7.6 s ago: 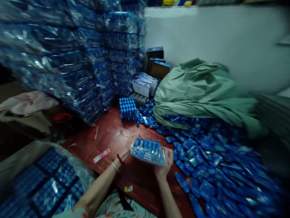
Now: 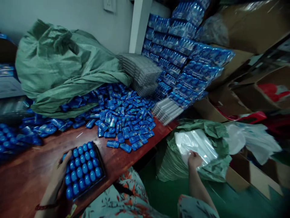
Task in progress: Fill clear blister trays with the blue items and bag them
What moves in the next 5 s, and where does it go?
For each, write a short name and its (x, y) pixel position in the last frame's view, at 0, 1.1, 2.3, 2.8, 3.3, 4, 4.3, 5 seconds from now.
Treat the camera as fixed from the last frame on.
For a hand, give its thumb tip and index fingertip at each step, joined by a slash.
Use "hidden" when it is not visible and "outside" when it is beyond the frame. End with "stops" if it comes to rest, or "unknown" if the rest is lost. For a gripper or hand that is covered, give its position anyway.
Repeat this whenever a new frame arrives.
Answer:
blister tray of blue items: (83, 170) (83, 168) (83, 168) (83, 168) (86, 186) (91, 185) (88, 185) (93, 188)
clear plastic bag: hidden (88, 135) (59, 129) (63, 132) (71, 143) (79, 145) (75, 144) (86, 178)
left hand: (73, 152)/(76, 150) (78, 113)/(77, 111) (54, 152)/(57, 150) (52, 157)/(54, 155) (63, 166)/(69, 166) (62, 175)/(64, 173) (63, 170)/(68, 169) outside

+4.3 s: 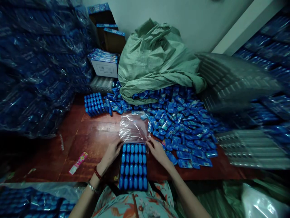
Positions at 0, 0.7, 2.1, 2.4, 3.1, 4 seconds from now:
blister tray of blue items: (133, 167) (130, 169) (130, 118) (126, 117) (129, 117) (130, 120)
shallow blue cardboard box: hidden hidden (126, 132) (121, 135) (122, 133) (129, 130)
clear plastic bag: (134, 128) (129, 158) (128, 113) (121, 113) (124, 116) (133, 126)
thin adhesive backing strip: hidden hidden hidden hidden (227, 85) (142, 142)
left hand: (123, 143)/(125, 144) (110, 201)/(114, 193) (107, 101)/(112, 101) (110, 99)/(115, 97) (104, 102)/(109, 104) (118, 140)/(128, 141)
right hand: (148, 142)/(146, 143) (155, 200)/(151, 199) (145, 98)/(148, 100) (124, 102)/(116, 96) outside/(272, 36) (150, 128)/(146, 118)

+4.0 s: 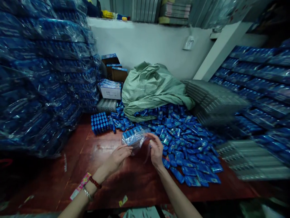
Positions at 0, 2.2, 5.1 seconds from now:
blister tray of blue items: (134, 135) (134, 171) hidden
blister tray of blue items: (100, 123) (100, 123) (101, 149)
shallow blue cardboard box: (135, 143) (133, 182) hidden
clear plastic bag: (137, 139) (130, 173) hidden
left hand: (125, 154)/(134, 155) (121, 184)/(116, 170) (96, 140)/(94, 139)
right hand: (152, 140)/(148, 132) (141, 190)/(141, 174) (202, 140)/(198, 136)

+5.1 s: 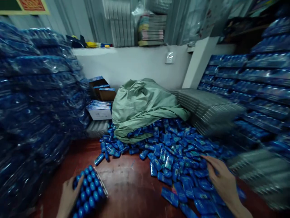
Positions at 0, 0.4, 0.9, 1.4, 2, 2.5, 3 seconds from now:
blister tray of blue items: (88, 191) (131, 183) (131, 183) (131, 183) (134, 184) (140, 197) (127, 192)
shallow blue cardboard box: (107, 94) (107, 94) (109, 93) (87, 113) outside stops
left hand: (83, 177)/(82, 174) (117, 150)/(112, 142) (110, 92)/(113, 89) (74, 118)/(64, 111) (112, 212)/(104, 197) (133, 192)/(128, 180) (121, 190)/(116, 173)
right hand: (207, 163)/(201, 156) (168, 159)/(162, 153) unknown

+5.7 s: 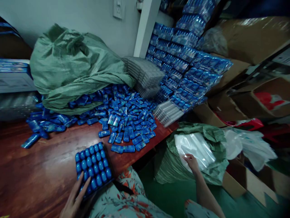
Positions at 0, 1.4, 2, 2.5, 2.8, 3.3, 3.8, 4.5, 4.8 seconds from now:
blister tray of blue items: (93, 170) (78, 164) (78, 177) (80, 172) stops
shallow blue cardboard box: (96, 176) hidden (80, 186) (82, 181) (83, 178) stops
clear plastic bag: (194, 151) (138, 141) (111, 136) (115, 131) (113, 131) (106, 131) (106, 123) (88, 128) (82, 127)
left hand: (92, 201)/(88, 182) (120, 147)/(125, 134) (93, 161)/(94, 149) (113, 158)/(120, 147) (109, 142)/(111, 145) (97, 127)/(102, 120) (98, 116)/(96, 126) (55, 129)/(61, 127) (65, 116)/(61, 117)
right hand: (183, 153)/(185, 155) (124, 143)/(129, 147) (119, 173)/(110, 156) (124, 151)/(120, 156) (120, 144)/(116, 138) (98, 116)/(106, 122) (101, 109)/(107, 109) (79, 104)/(89, 109) (71, 117)/(66, 105)

